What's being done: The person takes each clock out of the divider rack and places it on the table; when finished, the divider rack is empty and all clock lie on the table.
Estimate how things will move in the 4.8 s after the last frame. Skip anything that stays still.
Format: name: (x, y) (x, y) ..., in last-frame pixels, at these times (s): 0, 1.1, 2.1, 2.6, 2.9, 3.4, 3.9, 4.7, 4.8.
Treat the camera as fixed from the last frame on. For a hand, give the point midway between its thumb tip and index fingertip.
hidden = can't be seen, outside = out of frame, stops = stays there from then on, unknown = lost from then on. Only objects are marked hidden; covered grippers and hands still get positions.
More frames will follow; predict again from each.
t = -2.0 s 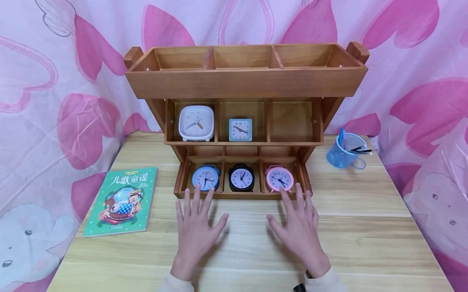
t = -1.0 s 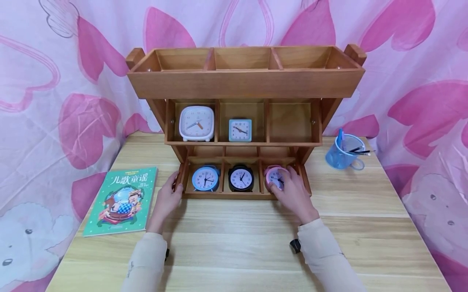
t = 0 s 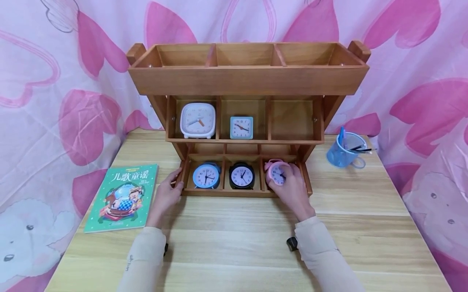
pink round alarm clock: (279, 174) (327, 182) stops
black round alarm clock: (241, 175) (241, 175) (241, 175) (241, 174) (240, 174) (245, 168) (291, 172) (364, 187) (362, 188)
right hand: (275, 174) (326, 182) (255, 179) (236, 177) (236, 177) (240, 172) (287, 176) (366, 185) (364, 186)

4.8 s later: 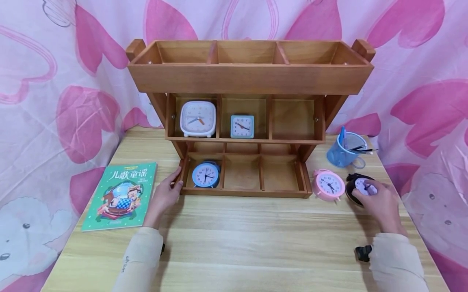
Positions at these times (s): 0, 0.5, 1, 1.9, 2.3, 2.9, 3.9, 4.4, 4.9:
blue round alarm clock: (205, 175) (205, 175) (205, 175) (203, 174) (201, 173) (203, 172) (215, 168) (295, 184) (386, 204)
right hand: (364, 186) (363, 187) (317, 177) (199, 177) (194, 176) (196, 173) (213, 169) (296, 185) (391, 205)

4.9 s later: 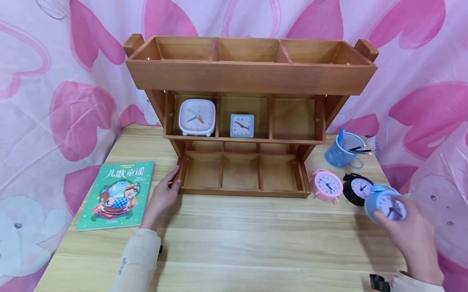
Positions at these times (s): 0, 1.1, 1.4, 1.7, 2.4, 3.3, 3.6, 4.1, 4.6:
blue round alarm clock: (386, 205) (385, 217) (386, 218) stops
small teal square clock: (242, 125) (242, 125) (242, 125) (242, 125) (242, 125) (242, 126) (243, 126) (263, 132) (308, 193)
right hand: (389, 206) (389, 213) (400, 202) (373, 172) (261, 125) (249, 122) (252, 123) (278, 128) (321, 188)

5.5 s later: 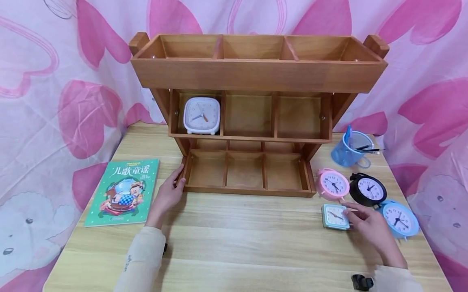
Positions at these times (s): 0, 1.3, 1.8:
right hand: (346, 208) (239, 124) (209, 105)

